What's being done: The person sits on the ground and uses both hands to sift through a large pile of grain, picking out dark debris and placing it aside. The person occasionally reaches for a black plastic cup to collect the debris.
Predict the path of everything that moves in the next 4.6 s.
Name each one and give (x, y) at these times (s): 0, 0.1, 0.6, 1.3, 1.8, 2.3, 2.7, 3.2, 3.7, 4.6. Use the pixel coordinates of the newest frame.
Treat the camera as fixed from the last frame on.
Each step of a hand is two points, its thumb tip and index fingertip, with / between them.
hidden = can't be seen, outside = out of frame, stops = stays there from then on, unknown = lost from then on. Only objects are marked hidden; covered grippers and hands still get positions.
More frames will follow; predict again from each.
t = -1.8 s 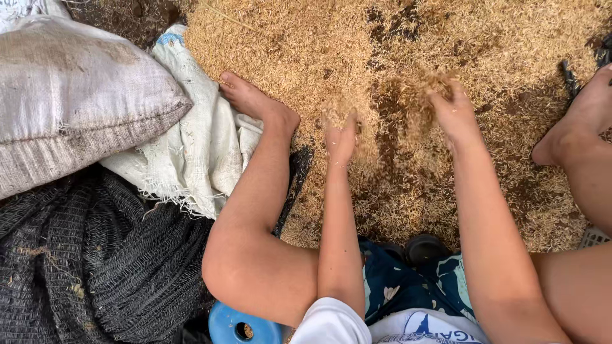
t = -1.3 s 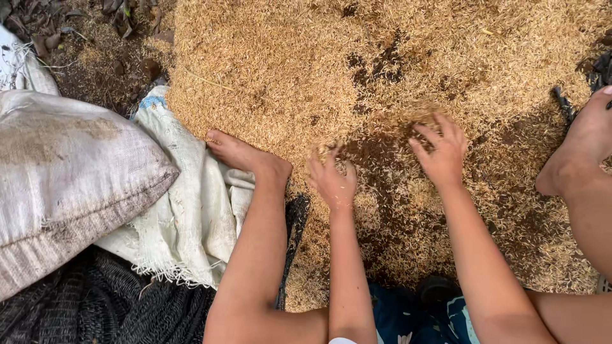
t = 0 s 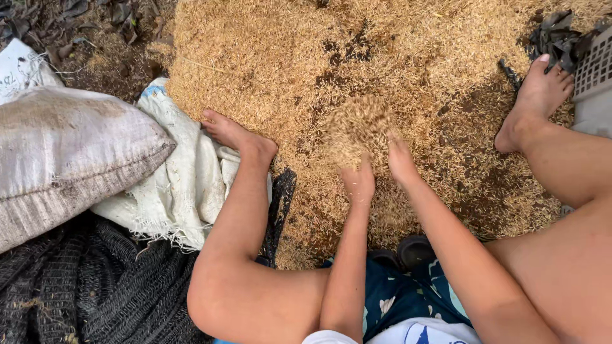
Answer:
rice husk and soil mix: (363, 129) (367, 122) (383, 183) (369, 109) (373, 158) (364, 136) (360, 132) (353, 121) (360, 142) (359, 148)
left hand: (368, 148)/(351, 149) (349, 146)/(330, 155) (365, 170)/(362, 177) (355, 104)/(334, 88) (362, 144)/(355, 146) (341, 130)/(312, 122) (357, 133)/(331, 128) (351, 135)/(338, 140) (352, 149)/(346, 143) (321, 149)/(323, 164)
right hand: (386, 129)/(394, 129) (393, 125)/(402, 121) (394, 169)/(401, 176) (382, 90)/(397, 75) (374, 147)/(383, 149) (379, 114)/(397, 101) (368, 130)/(374, 125) (366, 132)/(363, 125) (353, 148)/(353, 133) (393, 125)/(395, 124)

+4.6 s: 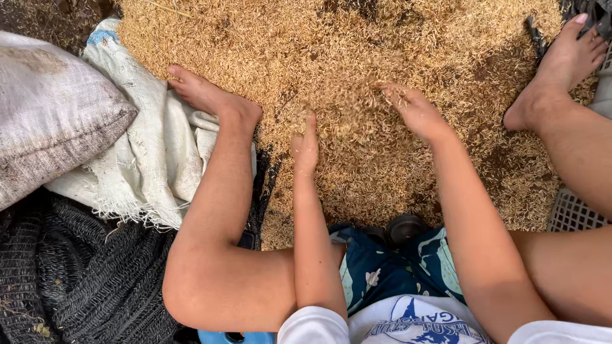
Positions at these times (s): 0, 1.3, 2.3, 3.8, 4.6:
rice husk and soil mix: (352, 115) (331, 37) (356, 108) (357, 74) (362, 109)
left hand: (310, 115)/(312, 130) (303, 28)/(276, 28) (317, 104)/(320, 100) (371, 108)/(325, 91) (362, 136)/(315, 139)
right hand: (393, 91)/(394, 88) outside (388, 83)/(390, 87) (360, 89)/(383, 75) (382, 120)/(405, 109)

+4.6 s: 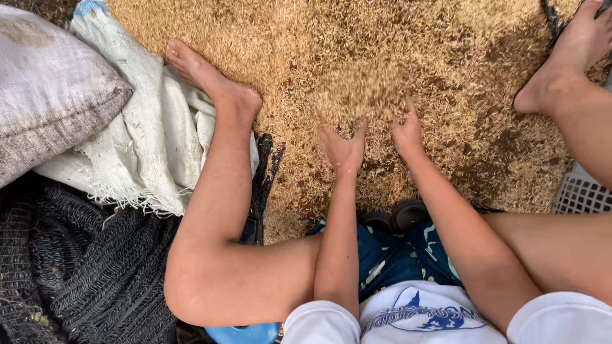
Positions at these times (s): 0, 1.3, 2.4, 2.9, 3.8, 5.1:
rice husk and soil mix: (365, 94) (360, 91) outside (339, 54) (357, 86) (357, 121)
left hand: (365, 121)/(316, 125) (325, 89)/(306, 86) outside (344, 66)/(339, 66) (323, 102)/(297, 85) (152, 76)/(189, 66)
right hand: (385, 106)/(409, 94) (402, 53)/(425, 41) outside (348, 61)/(363, 47) (397, 66)/(399, 40) (370, 106)/(384, 75)

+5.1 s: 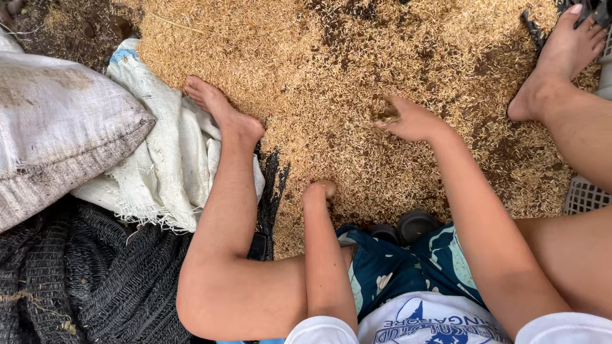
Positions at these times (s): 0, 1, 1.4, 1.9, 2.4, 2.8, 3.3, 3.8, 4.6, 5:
rice husk and soil mix: (359, 139) (353, 126) (354, 81) (352, 133) (357, 119) (354, 128) (359, 109) outside (341, 47) (346, 115)
left hand: (174, 109)/(206, 100) (179, 76)/(181, 97) (179, 73)/(184, 106) (184, 79)/(187, 102) (182, 80)/(189, 104) (181, 86)/(189, 104) (194, 86)/(196, 104) outside (195, 93)/(202, 118) (310, 114)/(320, 111)
right hand: (371, 124)/(383, 95) (414, 69)/(420, 64) (363, 59)/(382, 51) (359, 91)/(353, 86) (387, 102)/(401, 103) (379, 100)/(379, 86) (390, 91)/(397, 71) outside (362, 50)/(357, 55) (350, 117)/(348, 128)

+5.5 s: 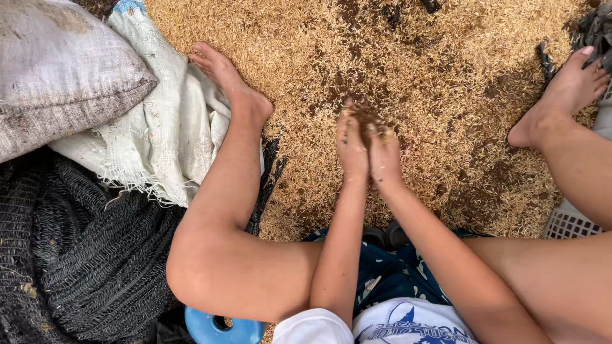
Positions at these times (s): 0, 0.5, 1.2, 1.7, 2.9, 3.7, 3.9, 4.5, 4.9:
rice husk and soil mix: (363, 122) (353, 113) (369, 110) (371, 144) (357, 117) (364, 130) (356, 120) (372, 97) (373, 138)
left hand: (354, 121)/(356, 106) (356, 110)/(353, 106) (361, 123)/(326, 128) (334, 154)/(304, 162) (328, 83)/(330, 78) (337, 108)/(305, 117) (330, 124)/(313, 121) (350, 119)/(341, 117) (315, 141)/(294, 148)
right hand: (368, 127)/(358, 132) (359, 107)/(356, 93) (399, 103)/(407, 102) (425, 131)/(436, 122) (362, 82)/(361, 85) (360, 102)/(365, 100) (385, 103)/(398, 98) (408, 109)/(415, 111) (431, 118)/(440, 127)

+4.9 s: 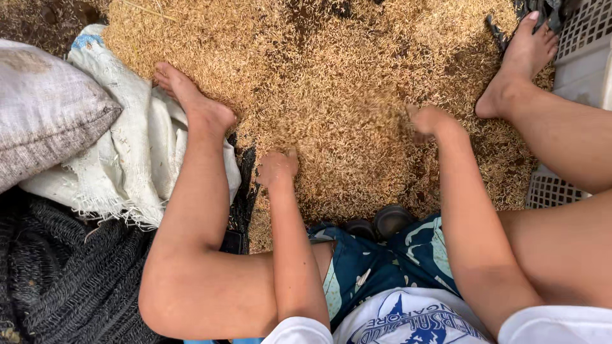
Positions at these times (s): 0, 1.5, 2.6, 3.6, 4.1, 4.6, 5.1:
rice husk and soil mix: (349, 134) (342, 76) (339, 123) (322, 150) (322, 167) (350, 172) (349, 93)
left hand: (293, 145)/(275, 155) (341, 42)/(317, 15) (283, 131)/(257, 135) (167, 71)/(162, 91) (173, 79)/(171, 93) (167, 76)/(171, 94) (322, 134)/(317, 152)
right hand: (401, 105)/(413, 113) (360, 95)/(370, 72) (388, 77)/(409, 70) (318, 202)/(301, 191) (329, 165)/(318, 150) (371, 172)/(400, 181) (385, 97)/(396, 103)

